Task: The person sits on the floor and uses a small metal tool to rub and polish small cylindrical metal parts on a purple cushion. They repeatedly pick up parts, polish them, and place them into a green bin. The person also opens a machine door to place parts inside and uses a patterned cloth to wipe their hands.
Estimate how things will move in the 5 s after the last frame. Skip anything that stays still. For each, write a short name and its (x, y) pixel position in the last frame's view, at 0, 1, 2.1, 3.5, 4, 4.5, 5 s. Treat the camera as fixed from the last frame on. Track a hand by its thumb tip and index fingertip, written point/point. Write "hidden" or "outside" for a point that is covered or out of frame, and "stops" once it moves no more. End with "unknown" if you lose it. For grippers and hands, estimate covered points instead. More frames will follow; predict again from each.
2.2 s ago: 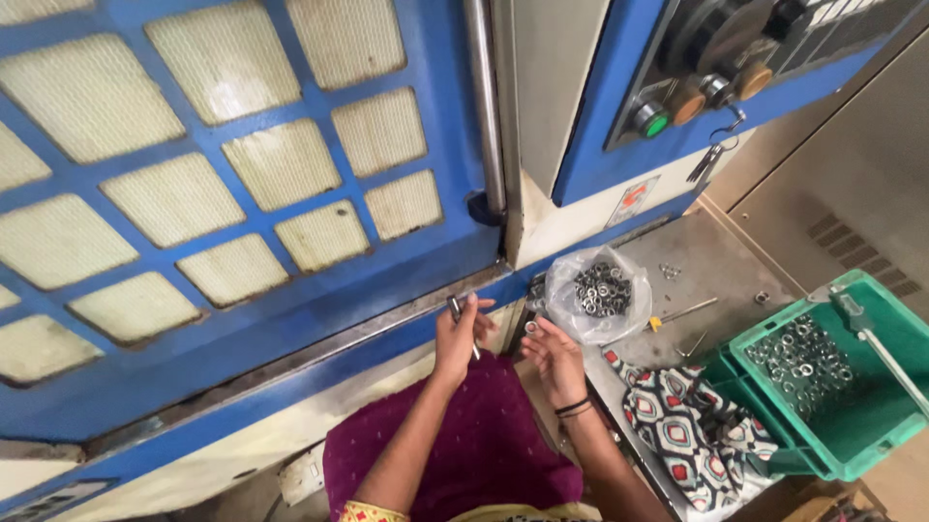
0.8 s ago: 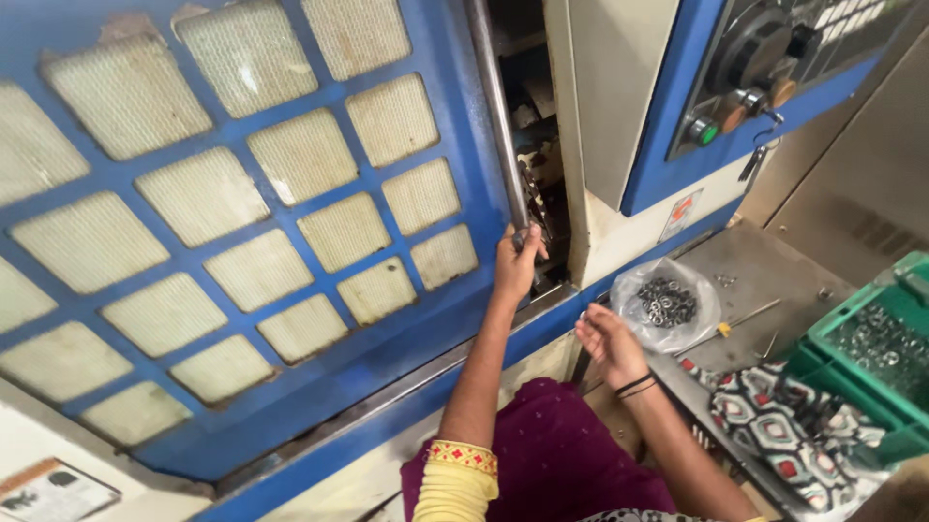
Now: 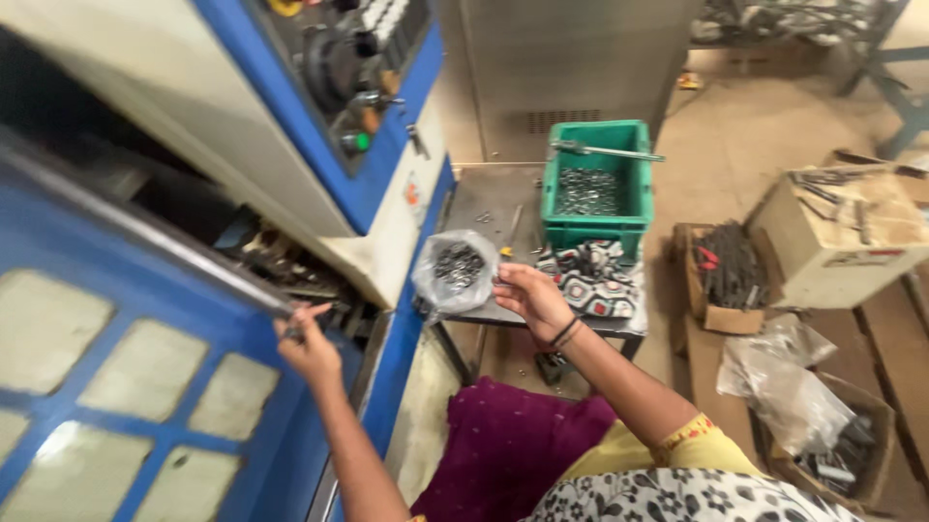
blue sliding machine door: (65, 410) hidden (107, 397) (98, 432) (116, 433) (115, 437) (107, 446)
small cylindrical metal tool: (295, 332) (535, 207) (416, 308) (380, 289) (382, 296) (378, 298) (375, 294)
small metal ring: (496, 276) (599, 171) (454, 249) (440, 265) (436, 272) (418, 264) (408, 253)
left hand: (299, 310)/(316, 307) (559, 194)/(572, 192) (417, 282)/(441, 276) (358, 264)/(394, 264) (362, 265)/(395, 264) (364, 270)/(396, 267) (362, 267)/(389, 263)
right hand: (508, 275)/(502, 271) (606, 171)/(603, 168) (470, 246)/(459, 239) (452, 261)/(444, 255) (449, 268)/(439, 262) (426, 257)/(419, 250) (422, 248)/(411, 242)

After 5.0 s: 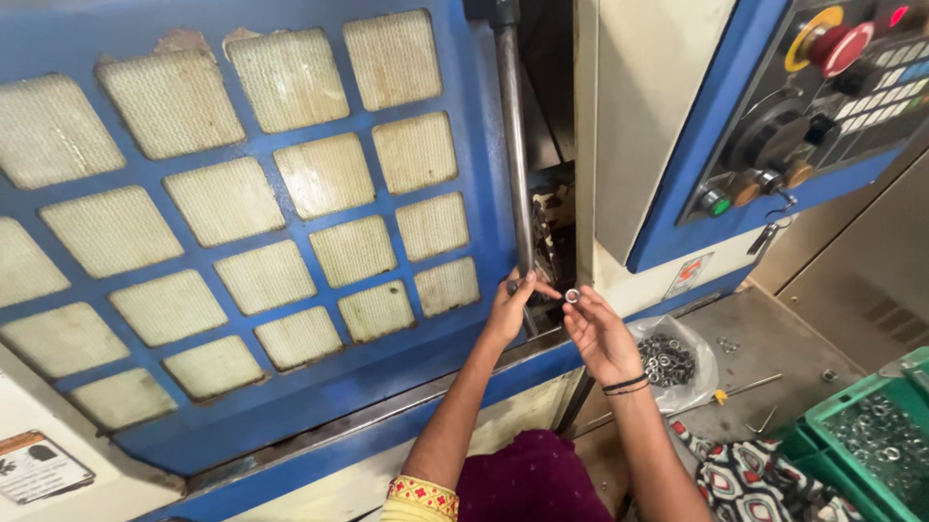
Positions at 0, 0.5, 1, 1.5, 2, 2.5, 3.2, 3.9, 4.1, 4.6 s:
blue sliding machine door: (295, 232) (298, 233) (277, 236) (206, 253) (47, 314) (51, 298) (32, 326) (30, 338) (35, 343) (40, 352)
small cylindrical metal tool: (520, 300) (522, 297) (510, 304) (374, 351) (200, 414) (98, 449) (72, 453) stops
small metal ring: (572, 296) (580, 296) (569, 301) (483, 323) (325, 334) (294, 333) hidden hidden hidden (306, 266)
small metal ring: hidden hidden hidden hidden hidden hidden hidden (312, 282) (301, 281) (288, 284)
left hand: (531, 273)/(552, 289) (531, 270)/(551, 284) (518, 275)/(531, 302) (387, 329)/(412, 340) (195, 382)/(222, 381) (91, 409)/(107, 405) (67, 413)/(79, 410) (63, 417)/(72, 419) stops
right hand: (587, 303)/(583, 290) (593, 296)/(589, 288) (585, 298)/(578, 288) (497, 320)/(489, 310) (353, 316)/(332, 328) (299, 311)/(285, 322) (262, 262)/(249, 282) (333, 249)/(322, 261) (331, 250)/(319, 260) (321, 254)/(310, 263)

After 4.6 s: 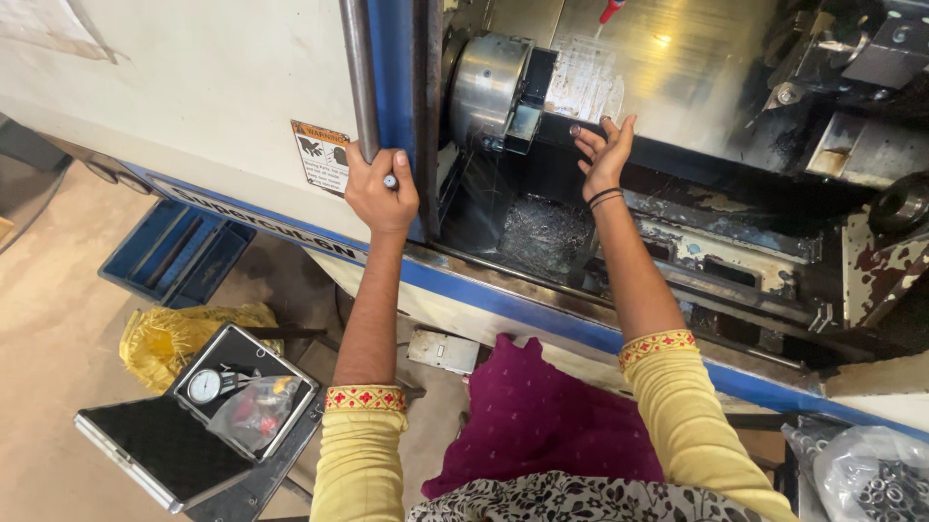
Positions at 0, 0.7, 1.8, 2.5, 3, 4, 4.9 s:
blue sliding machine door: (389, 78) (394, 84) (396, 90) (421, 88) (462, 26) (719, 73) (789, 173)
small cylindrical metal tool: (389, 181) (393, 182) (394, 181) (444, 206) (591, 243) (926, 362) (927, 460)
small metal ring: (604, 122) (593, 103) (565, 109) hidden hidden hidden hidden
small metal ring: (575, 130) (562, 113) hidden hidden hidden hidden hidden
left hand: (401, 151)/(400, 154) (405, 151)/(404, 154) (406, 150)/(405, 153) (458, 172)/(460, 175) (616, 219)/(614, 221) outside outside
right hand: (633, 119)/(604, 120) (618, 108)/(595, 102) (586, 115)/(578, 96) (577, 112)/(568, 103) (665, 166)/(701, 141) outside outside

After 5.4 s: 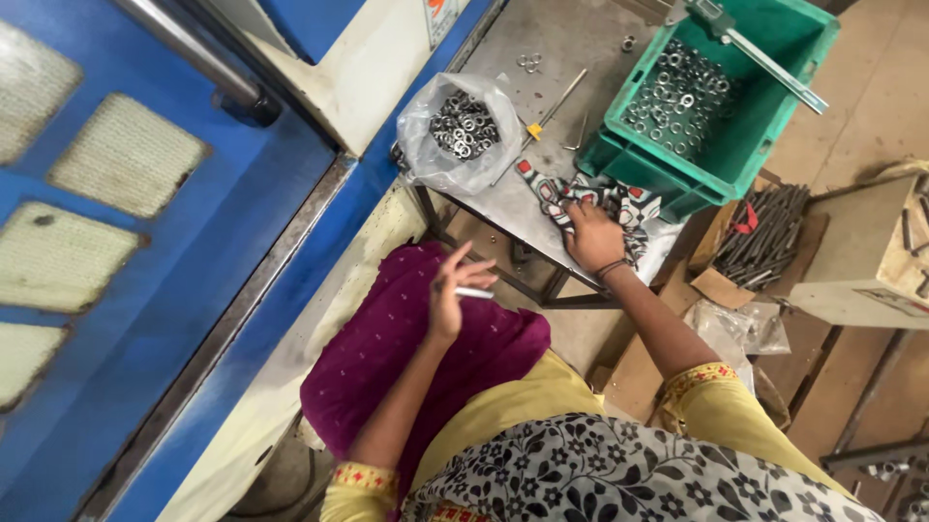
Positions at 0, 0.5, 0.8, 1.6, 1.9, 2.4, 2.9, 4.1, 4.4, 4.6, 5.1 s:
small cylindrical metal tool: (470, 293) (415, 364) (406, 371) hidden hidden hidden hidden (503, 275) (471, 272) (378, 307) (334, 380)
patterned cloth: (598, 210) (604, 209) (457, 283) (387, 367) (393, 365) (418, 358) (559, 226) (593, 182) (593, 221) stops
left hand: (444, 269)/(468, 242) (374, 340)/(409, 320) (370, 348)/(391, 326) (372, 365)/(366, 352) (376, 367)/(371, 353) (418, 352)/(406, 334) (534, 236)/(507, 209) (477, 253)/(488, 235) (454, 265)/(454, 244) (363, 296)/(369, 276) (325, 376)/(331, 362)
right hand: (568, 231)/(567, 203) (565, 199)/(579, 211) (451, 258)/(445, 265) (357, 346)/(349, 361) (368, 345)/(360, 361) (399, 325)/(387, 337) (580, 207)/(593, 204) (627, 164)/(630, 169) (648, 161)/(633, 163) (463, 223)/(455, 225) (351, 330)/(342, 324)

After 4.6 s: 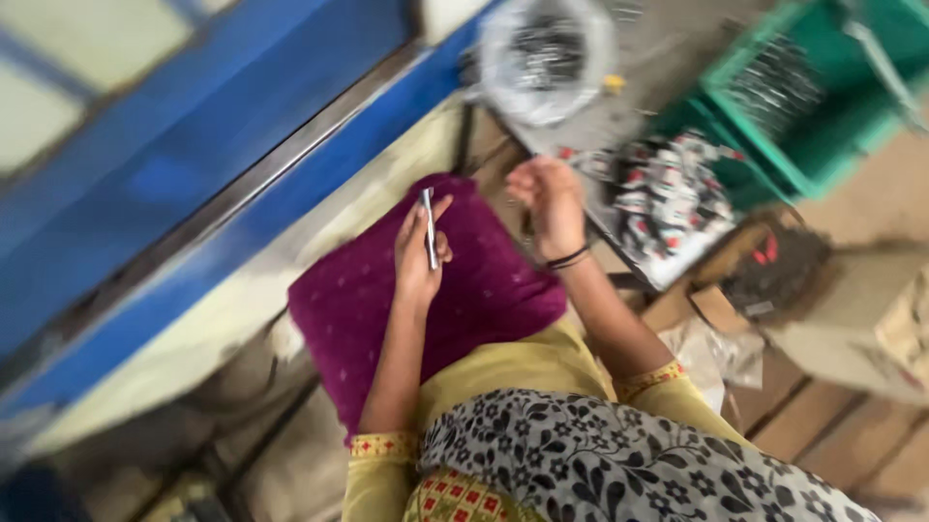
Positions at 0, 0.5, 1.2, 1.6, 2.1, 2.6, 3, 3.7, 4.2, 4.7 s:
small cylindrical metal tool: (430, 229) (357, 296) (375, 290) (375, 284) (376, 285) (377, 285) (376, 287) (381, 287) (375, 285) (382, 277)
left hand: (419, 213)/(427, 196) (350, 289)/(358, 277) (376, 287)/(375, 278) (378, 286)/(376, 278) (378, 285)/(376, 277) (378, 284)/(376, 278) (378, 285)/(376, 279) (374, 284)/(380, 279) (388, 285)/(377, 273) (384, 284)/(370, 279)
right hand: (545, 163)/(534, 164) (388, 250)/(379, 242) (397, 264)/(385, 255) (395, 266)/(385, 259) (394, 269)/(384, 262) (393, 270)/(382, 264) (391, 272)/(382, 265) (390, 269)/(384, 266) (396, 273)/(375, 255) (391, 292)/(378, 285)

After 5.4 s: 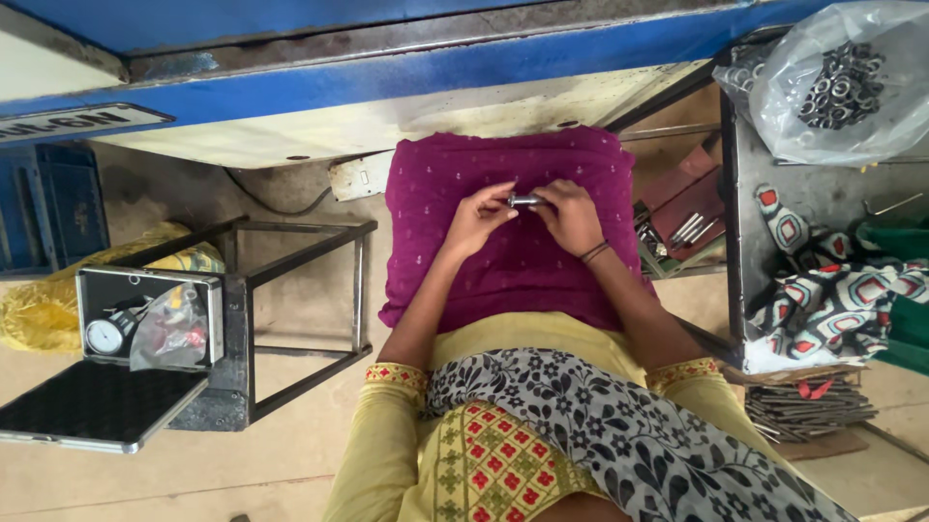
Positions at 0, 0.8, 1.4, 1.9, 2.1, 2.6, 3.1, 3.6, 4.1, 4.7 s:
left hand: (514, 215)/(513, 182) (511, 212)/(510, 197) (512, 212)/(511, 199) (510, 210)/(510, 199) (509, 204)/(510, 203) (504, 195)/(505, 183) (507, 203)/(509, 193) (507, 203)/(508, 196) (511, 207)/(514, 201) (513, 198)/(519, 201)

